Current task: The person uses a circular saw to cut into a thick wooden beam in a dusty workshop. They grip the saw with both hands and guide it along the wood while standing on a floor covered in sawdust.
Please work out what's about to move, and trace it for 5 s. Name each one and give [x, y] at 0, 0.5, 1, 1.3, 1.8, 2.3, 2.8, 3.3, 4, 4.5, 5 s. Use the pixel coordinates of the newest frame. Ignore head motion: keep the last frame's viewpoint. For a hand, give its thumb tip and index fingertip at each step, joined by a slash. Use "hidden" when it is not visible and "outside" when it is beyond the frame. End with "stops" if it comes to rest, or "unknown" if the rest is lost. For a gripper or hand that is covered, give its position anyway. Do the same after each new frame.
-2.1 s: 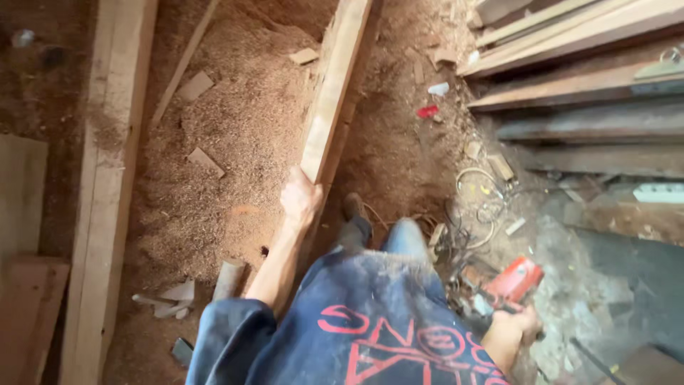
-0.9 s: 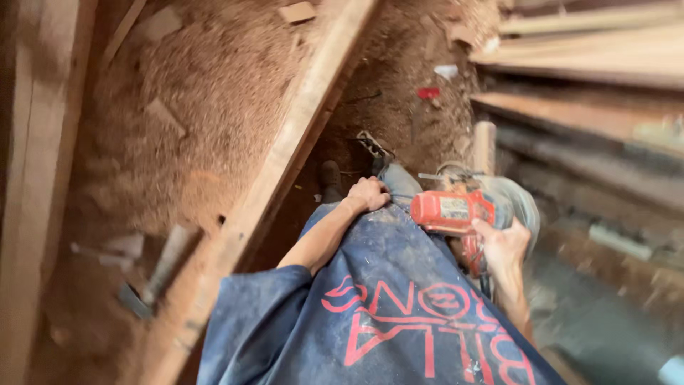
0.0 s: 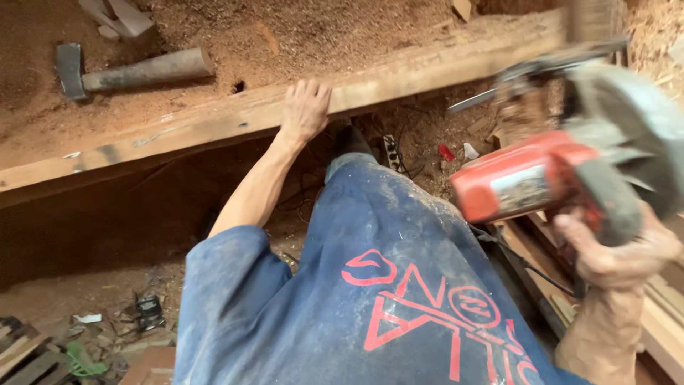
red and grey circular saw: [572, 160] [359, 87] [363, 96] [381, 87] [383, 97] [382, 101] [385, 95] [381, 97] [383, 94] [377, 110] [366, 115]
left hand: [322, 110]/[325, 92] [268, 127]/[249, 124] [414, 137]/[380, 131] [388, 131]/[372, 125] [392, 134]/[383, 124] [387, 137]/[380, 129] [388, 129]/[382, 124] [389, 127]/[382, 122] [387, 132]/[379, 127] [385, 124]/[373, 122] [387, 109]/[382, 113]
right hand: [578, 212]/[599, 193] [401, 142]/[365, 110] [399, 148]/[367, 124] [444, 92]/[434, 73] [439, 70]/[449, 90] [446, 90]/[452, 99] [451, 84]/[447, 74] [436, 106]/[407, 52] [440, 93]/[419, 40] [435, 60]/[435, 74] [433, 54]/[437, 57]

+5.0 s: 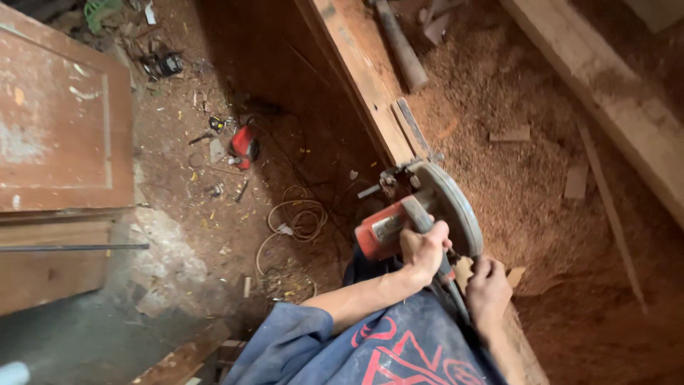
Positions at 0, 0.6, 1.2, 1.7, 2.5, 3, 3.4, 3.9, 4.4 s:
red and grey circular saw: [422, 214] [424, 214] [419, 205] [446, 224] outside outside outside outside outside
left hand: [439, 224]/[433, 222] [446, 234]/[437, 241] [440, 235]/[435, 240] [388, 225]/[393, 232] [448, 309]/[464, 295] [469, 291]/[494, 294] outside/[491, 356] [508, 384]/[487, 332] [498, 368]/[487, 333]
right hand: [482, 257]/[479, 262] [469, 263]/[482, 252] [468, 264]/[491, 245] [415, 256]/[434, 234] outside outside outside outside outside

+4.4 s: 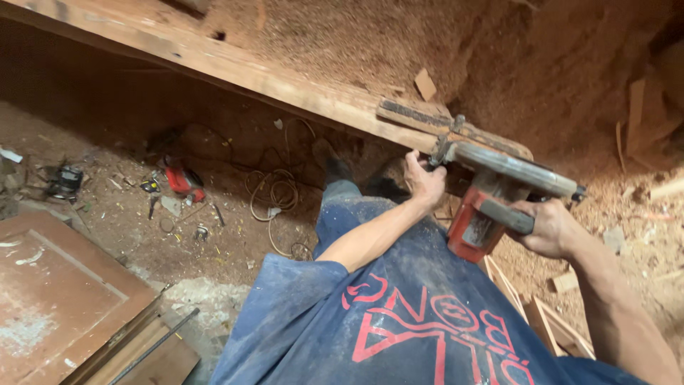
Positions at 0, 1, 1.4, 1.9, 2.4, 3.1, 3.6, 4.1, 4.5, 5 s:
red and grey circular saw: [494, 187] [479, 182] [470, 178] [458, 177] [444, 172] [426, 168] [409, 167] [391, 159] [384, 155] [375, 149]
left hand: [441, 169]/[416, 151] [426, 165]/[397, 147] [416, 164]/[394, 148] [405, 161]/[380, 142] [393, 158]/[365, 138] [377, 152]/[351, 130] [362, 150]/[330, 126] [344, 144]/[323, 122] [337, 140]/[321, 120] [329, 137]/[301, 113]
right hand: [512, 232]/[507, 218] [500, 226]/[490, 211] [489, 225]/[475, 205] [474, 224]/[461, 204] [459, 220]/[446, 199] [438, 212]/[425, 193] [419, 209]/[412, 189] [400, 204]/[400, 188] [390, 201]/[388, 184] [377, 194]/[377, 179]

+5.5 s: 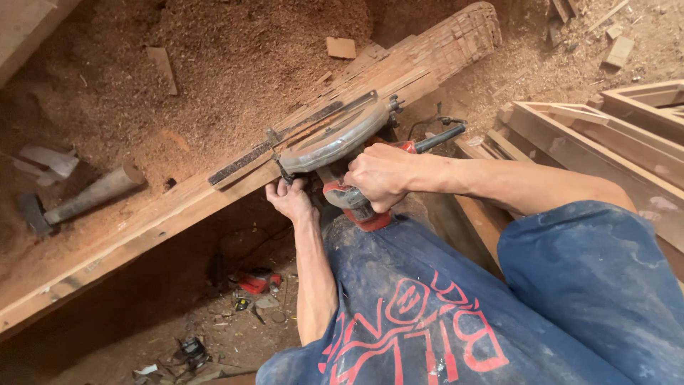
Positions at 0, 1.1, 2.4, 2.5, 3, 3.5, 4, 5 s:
red and grey circular saw: [340, 155] [327, 165] [308, 191] [308, 189] [305, 206] [325, 173] [320, 167] [383, 138]
left hand: [302, 179]/[274, 177] [293, 183]/[260, 184] [265, 191]/[253, 183] [270, 188]/[253, 180] [280, 203]/[261, 201] [276, 190]/[254, 179] [278, 191]/[254, 184] [327, 159]/[310, 148]
right hand: [378, 199]/[365, 186] [361, 198]/[339, 191] [427, 70]/[420, 71] [426, 71]/[419, 73] [425, 72]/[421, 72] [401, 129]/[394, 122] [362, 202]/[322, 191] [430, 177]/[381, 165]

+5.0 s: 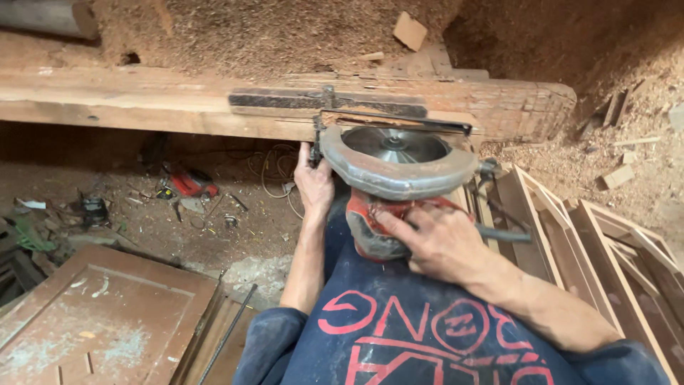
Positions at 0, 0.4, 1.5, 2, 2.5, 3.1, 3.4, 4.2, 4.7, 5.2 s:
red and grey circular saw: [393, 176] [369, 188] [359, 166] [361, 168] [364, 170] [360, 167] [360, 168] [359, 168] [346, 160] [343, 159]
left hand: [326, 154]/[314, 131] [306, 158]/[295, 144] [366, 218]/[351, 212] [365, 217]/[353, 212] [364, 215]/[352, 212] [363, 216]/[353, 211] [364, 215]/[352, 212] [359, 218]/[347, 215] [358, 216]/[346, 225] [354, 227]/[342, 233]
right hand: [414, 249]/[377, 214] [381, 269]/[334, 231] [434, 159]/[444, 149] [439, 167]/[438, 163] [451, 174]/[450, 161] [445, 160]/[446, 144] [446, 161]/[443, 147] [450, 157]/[448, 159] [445, 133]/[445, 120] [450, 103]/[446, 121]

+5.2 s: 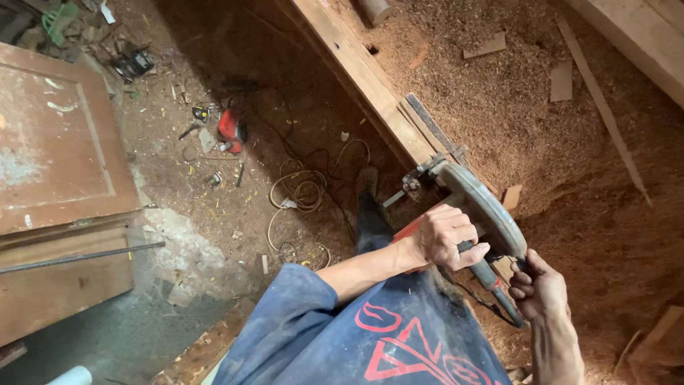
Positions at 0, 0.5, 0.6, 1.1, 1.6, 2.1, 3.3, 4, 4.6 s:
red and grey circular saw: [465, 214] [465, 210] [467, 212] [575, 331] [559, 364] [551, 341] [504, 279] [486, 262] [459, 228]
left hand: [486, 247]/[466, 245] [486, 241]/[467, 241] [492, 235]/[482, 235] [379, 206]/[373, 208] [495, 295]/[486, 277] [504, 289]/[490, 267] [460, 235]/[439, 198] [447, 217]/[435, 196] [423, 189]/[418, 174]
right hand: [533, 249]/[522, 257] [456, 261]/[465, 245] [457, 261]/[458, 240] [535, 362]/[556, 352] outside outside/[552, 372] [498, 330]/[499, 305] [489, 314]/[483, 282] [457, 278]/[453, 254]

